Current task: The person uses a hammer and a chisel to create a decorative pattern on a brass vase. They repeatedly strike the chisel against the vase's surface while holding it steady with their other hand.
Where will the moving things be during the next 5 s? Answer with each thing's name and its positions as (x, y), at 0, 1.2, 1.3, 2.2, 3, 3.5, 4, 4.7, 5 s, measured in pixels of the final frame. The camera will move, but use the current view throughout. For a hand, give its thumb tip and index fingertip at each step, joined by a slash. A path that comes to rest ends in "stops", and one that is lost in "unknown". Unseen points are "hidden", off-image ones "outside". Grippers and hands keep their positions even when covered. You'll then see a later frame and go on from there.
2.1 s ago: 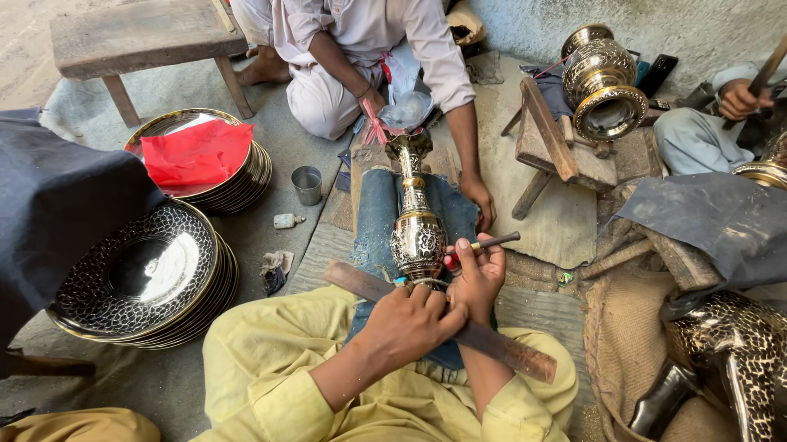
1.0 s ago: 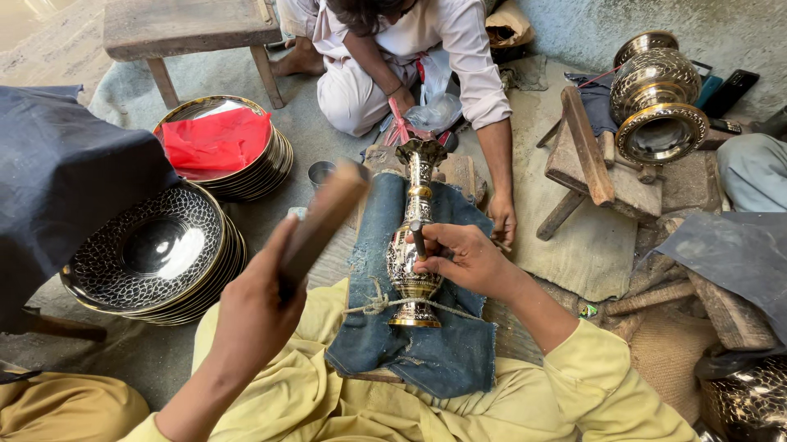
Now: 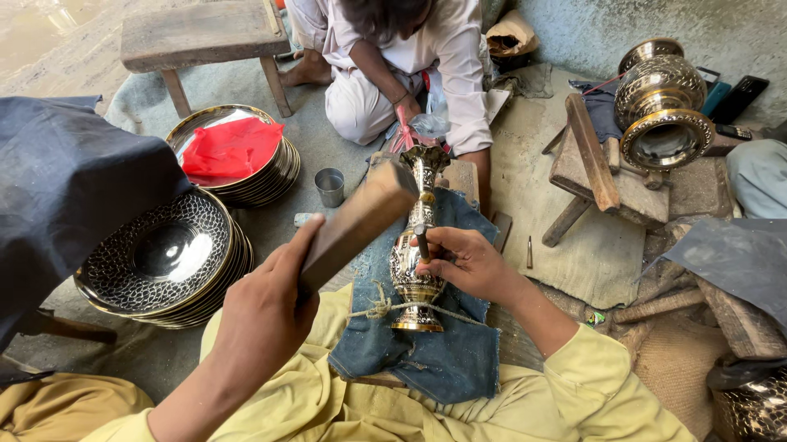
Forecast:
wooden bar mallet: (322, 258) (326, 318) (316, 302) (325, 214) (305, 245) (290, 259) (324, 248) (278, 242) (306, 291)
small metal chisel: (423, 246) (419, 279) (420, 275) (430, 238) (431, 238) (432, 240) (429, 243) (426, 247) (407, 261)
left hand: (300, 290)/(318, 218) (306, 307)/(325, 271) (306, 309)/(323, 273) (309, 250)/(313, 186) (303, 257)/(325, 193) (299, 261)/(324, 203) (301, 266)/(318, 202) (311, 284)/(289, 241) (293, 299)/(291, 255)
right hand: (425, 267)/(417, 240) (433, 279)/(417, 271) (432, 281)/(415, 272) (422, 262)/(421, 234) (420, 260)/(423, 233) (421, 263)/(422, 233) (423, 263)/(420, 230) (417, 270)/(425, 257) (415, 280)/(418, 260)

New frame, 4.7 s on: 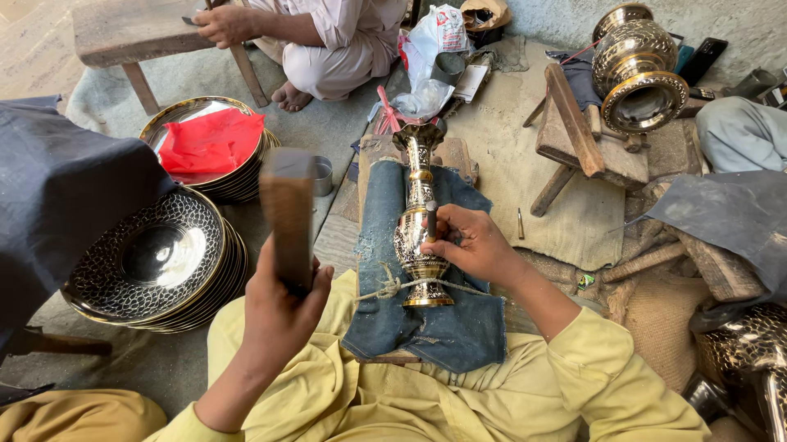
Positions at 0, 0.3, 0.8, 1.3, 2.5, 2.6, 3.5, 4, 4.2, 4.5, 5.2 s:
wooden bar mallet: (290, 233) (321, 279) (325, 275) (364, 238) (324, 197) (305, 206) (331, 194) (307, 211) (310, 214) (309, 228) (313, 255)
small metal chisel: (432, 227) (414, 242) (462, 210) (453, 222) (448, 216) (450, 216) (447, 215) (446, 216) (446, 218) (450, 220) (416, 241)
left hand: (326, 272)/(302, 231) (307, 289)/(305, 245) (312, 310)/(313, 253) (345, 272)/(351, 217) (312, 207)/(342, 164) (311, 207)/(343, 159) (305, 213)/(338, 163) (303, 223)/(336, 165) (304, 224)/(337, 167) (307, 228)/(341, 184) (317, 264)/(313, 225)
right hand: (425, 251)/(431, 238) (423, 260)/(425, 240) (447, 234)/(450, 205) (435, 241)/(445, 209) (434, 238)/(445, 204) (435, 237)/(445, 206) (434, 235)/(441, 202) (432, 236)/(438, 202) (432, 240)/(436, 205) (434, 241)/(441, 215) (424, 255)/(416, 234)

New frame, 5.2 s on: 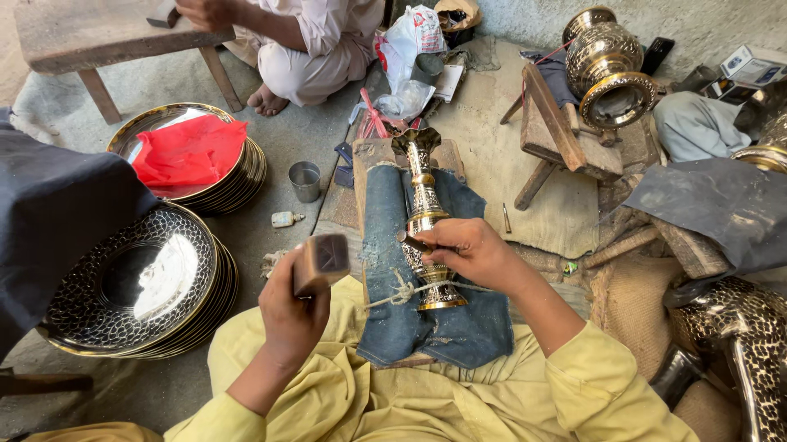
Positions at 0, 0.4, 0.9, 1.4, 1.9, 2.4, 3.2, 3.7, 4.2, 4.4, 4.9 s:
wooden bar mallet: (317, 265) (381, 228) (425, 209) (373, 219) (341, 199) (408, 159) (397, 165) (351, 170) (387, 170) (385, 169) (344, 186)
small metal chisel: (418, 243) (492, 184) (481, 195) (472, 231) stops
slender engraved brass vase: (427, 222) (431, 230) (434, 236) (428, 240) stops
left hand: (321, 274)/(317, 235) (404, 250)/(396, 216) (436, 245)/(420, 199) (375, 257)/(377, 205) (372, 198)/(377, 193) (400, 164)/(413, 154) (392, 176)/(408, 156) (391, 174)/(406, 156) (380, 176)/(396, 160) (376, 178)/(397, 158) (373, 188)/(399, 161)
right hand: (426, 256)/(417, 236) (466, 188)/(479, 176) (464, 194)/(481, 182) (448, 248)/(466, 221) stops

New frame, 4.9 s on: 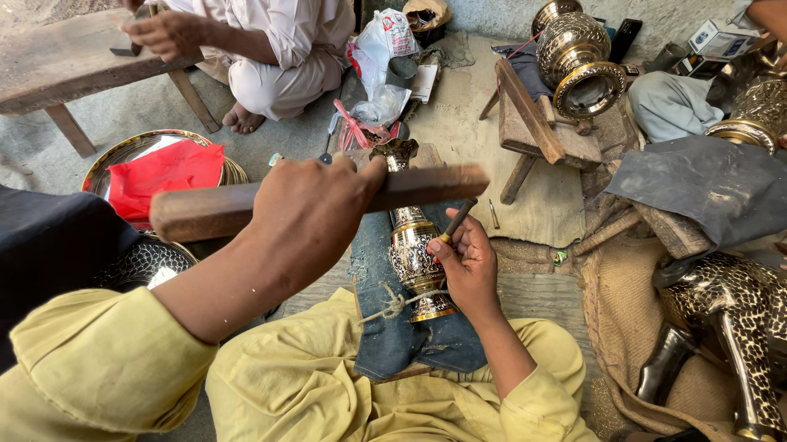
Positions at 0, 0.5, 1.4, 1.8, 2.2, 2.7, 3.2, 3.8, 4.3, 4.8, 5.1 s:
wooden bar mallet: (320, 199) (354, 185) (347, 233) (356, 228) (335, 190) (438, 166) (386, 166) (379, 170) (399, 168) (369, 172) (376, 168)
left hand: (349, 198)/(372, 168) (335, 186)/(371, 145) (338, 256)/(344, 210) (342, 245)/(363, 203) (362, 201)/(372, 190) (434, 178)/(441, 161) (428, 179)/(432, 162) (415, 182)/(423, 162) (410, 178)/(418, 159) (407, 178)/(415, 160) (400, 180)/(417, 151)

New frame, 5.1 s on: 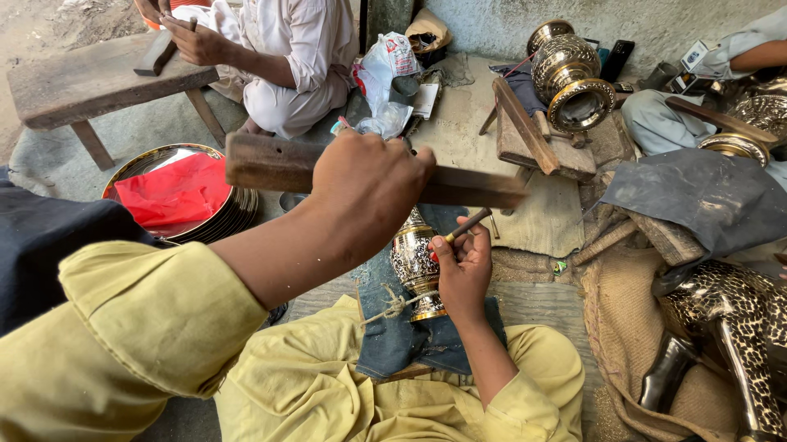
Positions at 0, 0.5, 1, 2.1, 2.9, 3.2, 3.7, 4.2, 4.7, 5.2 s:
wooden bar mallet: (376, 176) (419, 159) (363, 183) (398, 158) (406, 164) (437, 167) (401, 157) (405, 155) (456, 158) (480, 132)
small metal chisel: (460, 230) (452, 223) (431, 220) (461, 232) (471, 224) (467, 225) (465, 225) stops
left hand: (398, 187)/(415, 160) (391, 174)/(402, 161) (354, 203)/(368, 162) (439, 193)/(437, 171) (448, 199)/(447, 170) (468, 180)/(468, 167) (438, 197)/(434, 184) (450, 177)/(447, 158) (478, 169)/(485, 152) (438, 149)/(473, 111)
right hand: (437, 239)/(456, 221) (428, 238)/(442, 222) (417, 245)/(421, 222) (437, 237)/(459, 223) (440, 230)/(459, 220) (439, 231)/(458, 220) (438, 232)/(458, 216) (440, 235)/(460, 218) (430, 236)/(449, 225) (432, 235)/(454, 222)

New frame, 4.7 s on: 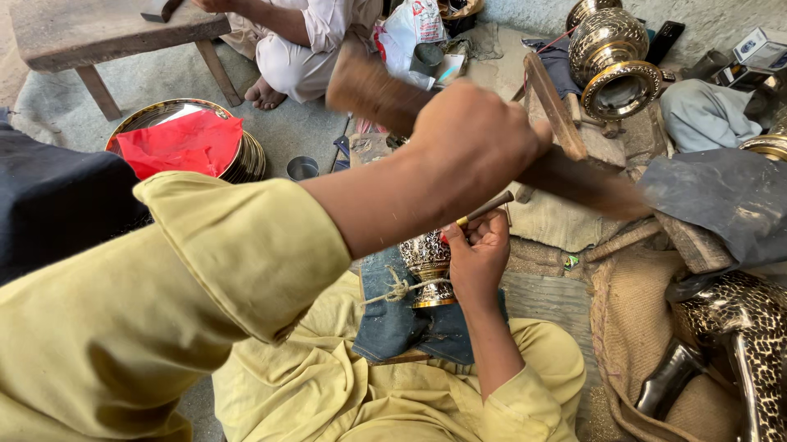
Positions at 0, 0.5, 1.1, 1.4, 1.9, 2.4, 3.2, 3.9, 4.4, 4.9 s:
wooden bar mallet: (486, 141) (518, 114) (403, 132) (369, 143) (400, 202) (388, 221) (372, 238) (363, 210) (366, 216) (356, 219)
small metal chisel: (477, 214) (479, 214) (470, 202) (459, 200) (479, 191) (465, 178) (462, 232) (453, 228) stops
slender engraved brass vase: (425, 247) (425, 247) (425, 247) (425, 247) (429, 225) (425, 224) (419, 228) stops
left hand: (509, 154)/(519, 136) (469, 129)/(513, 89) (428, 142)/(433, 138) (392, 146)/(403, 144) (422, 232)/(398, 190) (410, 247)/(404, 215) (393, 287)/(385, 243) (373, 206)/(408, 159) (367, 208)/(401, 148) (358, 216)/(394, 165)
right hand: (445, 221)/(467, 212) (448, 221)/(473, 209) (441, 220)/(454, 204) (435, 222)/(445, 203) (458, 194)/(465, 182) (442, 190)/(452, 173) (443, 250)/(455, 225) (435, 242)/(448, 211) stops

